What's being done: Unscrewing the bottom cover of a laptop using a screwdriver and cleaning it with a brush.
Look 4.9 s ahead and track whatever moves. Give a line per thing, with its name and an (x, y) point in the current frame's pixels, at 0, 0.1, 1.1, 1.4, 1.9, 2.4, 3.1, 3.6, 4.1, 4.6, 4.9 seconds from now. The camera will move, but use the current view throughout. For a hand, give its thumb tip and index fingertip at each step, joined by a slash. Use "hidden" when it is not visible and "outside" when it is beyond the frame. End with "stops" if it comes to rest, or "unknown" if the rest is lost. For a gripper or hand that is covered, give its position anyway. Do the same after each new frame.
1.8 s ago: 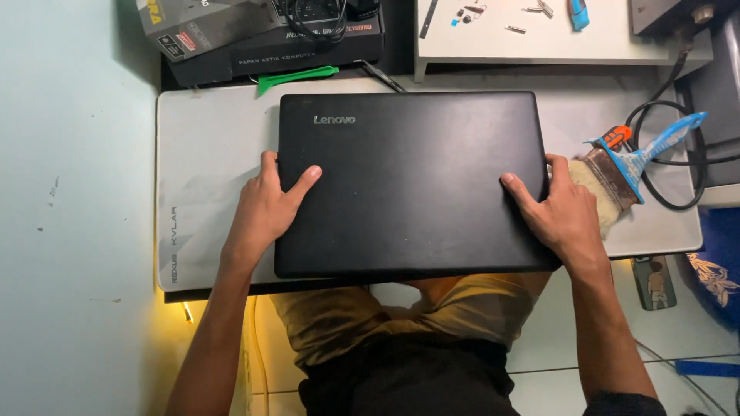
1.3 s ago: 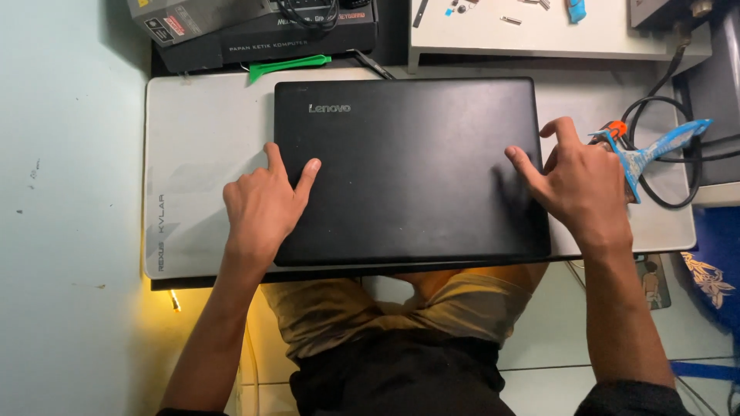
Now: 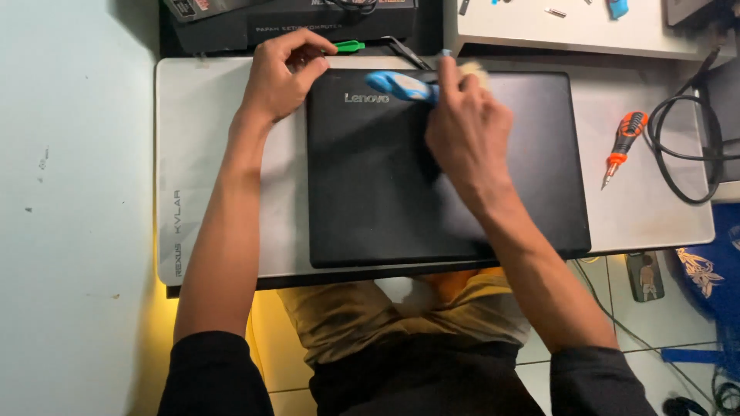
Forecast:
black Lenovo laptop: (445, 166) (445, 167) (442, 166) (441, 165) (438, 165) (437, 164) (443, 163) (439, 162) (455, 165) stops
blue-handled paintbrush: (437, 89) (385, 84) (266, 266) (531, 224) (340, 176) (518, 77) (325, 105) (523, 194) (685, 204) (634, 194) (629, 196)
left hand: (323, 60)/(333, 56) (312, 47)/(329, 45) (318, 59)/(331, 59) (325, 59)/(328, 69) (318, 51)/(327, 49) (314, 46)/(329, 48) (310, 48)/(328, 45) (317, 58)/(331, 57) (448, 283)/(472, 171) (448, 260)/(456, 207) (438, 258)/(445, 201)
right hand: (453, 102)/(447, 70) (397, 116)/(390, 75) (271, 293)/(250, 252) (497, 233)/(510, 204) (371, 181)/(348, 157) (499, 83)/(515, 56) (352, 124)/(329, 96) (498, 209)/(504, 179) (687, 193)/(702, 191) (633, 183)/(649, 235) (634, 182)/(659, 209)

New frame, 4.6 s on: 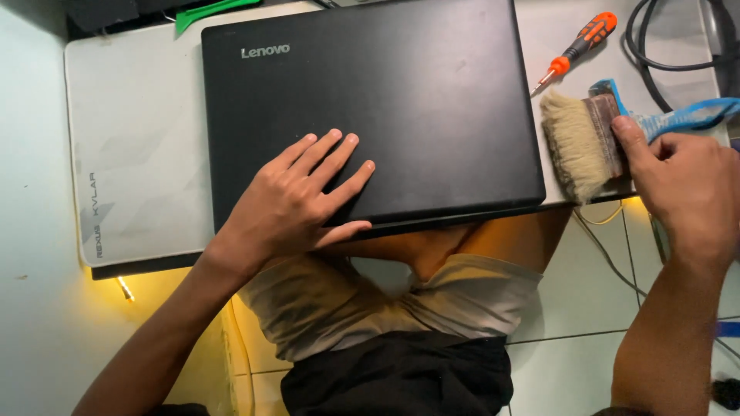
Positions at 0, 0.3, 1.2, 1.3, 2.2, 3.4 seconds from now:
black Lenovo laptop: (370, 118) (361, 115) (354, 147) (358, 149) (375, 240) (361, 132)
left hand: (373, 226)/(370, 165) (363, 225)/(352, 157) (376, 283)/(350, 188) (397, 265)/(368, 187) (327, 313)/(306, 280) (348, 47)/(317, 32)
right hand: (620, 118)/(647, 181) (612, 115)/(652, 147) (427, 71)/(455, 28) (413, 57)/(452, 52) (453, 222)/(497, 233) (400, 204)/(375, 256)

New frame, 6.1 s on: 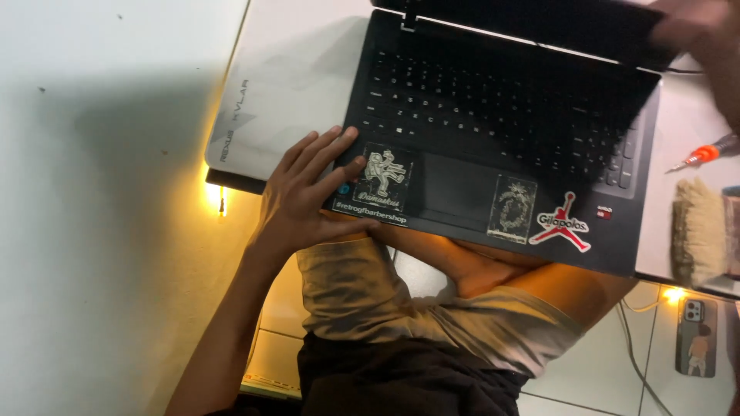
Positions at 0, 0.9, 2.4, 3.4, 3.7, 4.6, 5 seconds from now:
black Lenovo laptop: (497, 133) (505, 141) (531, 20) (486, 151) (488, 151) (494, 146) (496, 140)
left hand: (380, 223)/(368, 159) (379, 219)/(368, 165) outside (376, 97)/(341, 113) (374, 103)/(338, 118) (521, 90)/(499, 48) (546, 121)/(539, 59)
right hand: (651, 47)/(647, 34) (465, 235)/(497, 202) outside (604, 109)/(643, 120) (603, 111)/(646, 135) unknown

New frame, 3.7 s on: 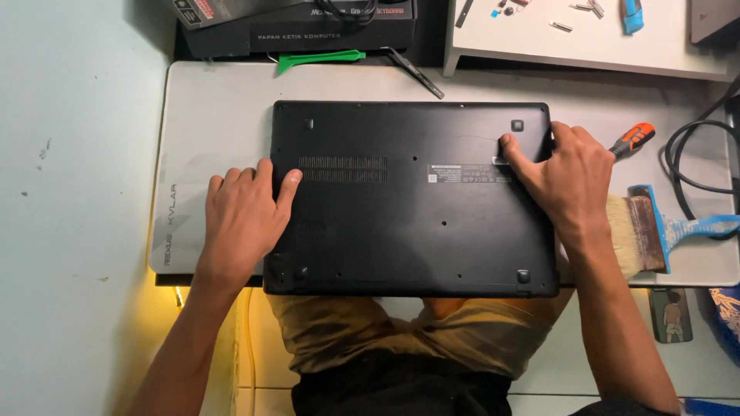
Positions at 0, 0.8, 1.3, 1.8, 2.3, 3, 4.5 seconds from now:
black Lenovo laptop: (412, 194) (408, 196) (409, 191) (400, 197) (385, 188) (357, 183) (395, 200)
orange and black screwdriver: (628, 142) (628, 142) (610, 155) (591, 98) (385, 60) (260, 61) (361, 83)
left hand: (295, 175)/(268, 192) (421, 142)/(395, 106) (453, 162)/(436, 104) (308, 139)/(322, 109) (267, 110)/(286, 96) (255, 102)/(272, 87) (343, 111)/(354, 113)

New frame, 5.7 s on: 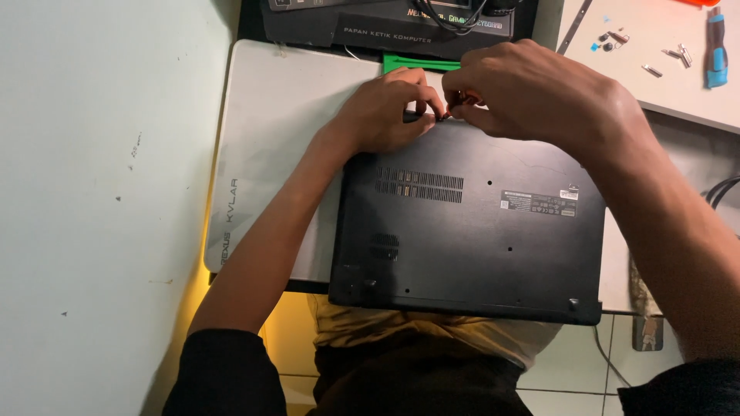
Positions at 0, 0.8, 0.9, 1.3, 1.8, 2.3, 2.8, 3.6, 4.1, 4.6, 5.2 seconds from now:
orange and black screwdriver: (462, 99) (471, 86) (473, 87) (471, 92) (477, 92) (472, 89) (472, 85) (485, 93) (467, 90) (475, 89) (468, 91)
left hand: (428, 119)/(440, 120) (437, 141)/(434, 122) (438, 147)/(433, 122) (437, 152)/(435, 122) (439, 150)/(438, 120) (439, 149)/(438, 120) (440, 142)/(437, 120) (430, 117)/(443, 123) stops
right hand: (460, 108)/(467, 111) (453, 106)/(471, 72) (453, 91)/(477, 77) (464, 111)/(465, 81) (468, 102)/(472, 69) (458, 81)/(474, 85) (449, 86)/(477, 68) (472, 94)/(483, 89) (466, 94)/(459, 91) (469, 84)/(497, 82) (463, 116)/(456, 78)

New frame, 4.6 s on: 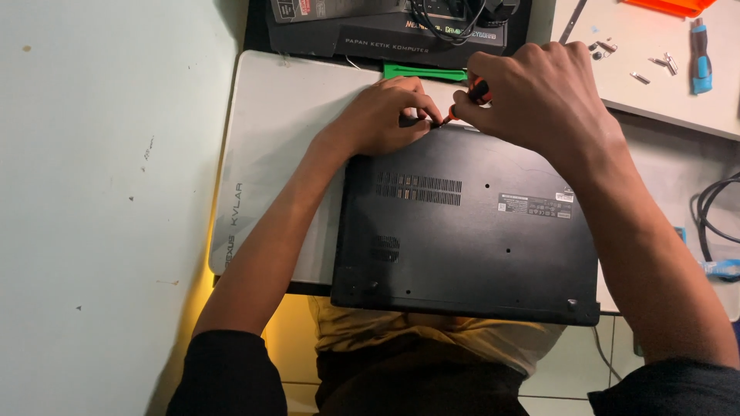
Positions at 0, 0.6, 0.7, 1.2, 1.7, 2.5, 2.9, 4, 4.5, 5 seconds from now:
orange and black screwdriver: (473, 95) (466, 96) (468, 92) (469, 90) (482, 91) (476, 96) (478, 94) (467, 92) (491, 77) (553, 107)
left hand: (427, 125)/(441, 127) (427, 124)/(441, 120) (427, 125)/(431, 120) (426, 124)/(440, 124) (422, 123)/(442, 124) (423, 123)/(441, 127) (424, 123)/(441, 125) (423, 125)/(441, 127) (440, 124)/(443, 120) (333, 89)/(333, 95)
right hand: (466, 90)/(493, 88) (462, 120)/(454, 84) (432, 108)/(469, 77) (445, 98)/(473, 81) (467, 90)/(481, 78) (462, 95)/(477, 85) (460, 95)/(476, 83) (463, 115)/(461, 73) (488, 77)/(495, 69) (552, 102)/(560, 97)

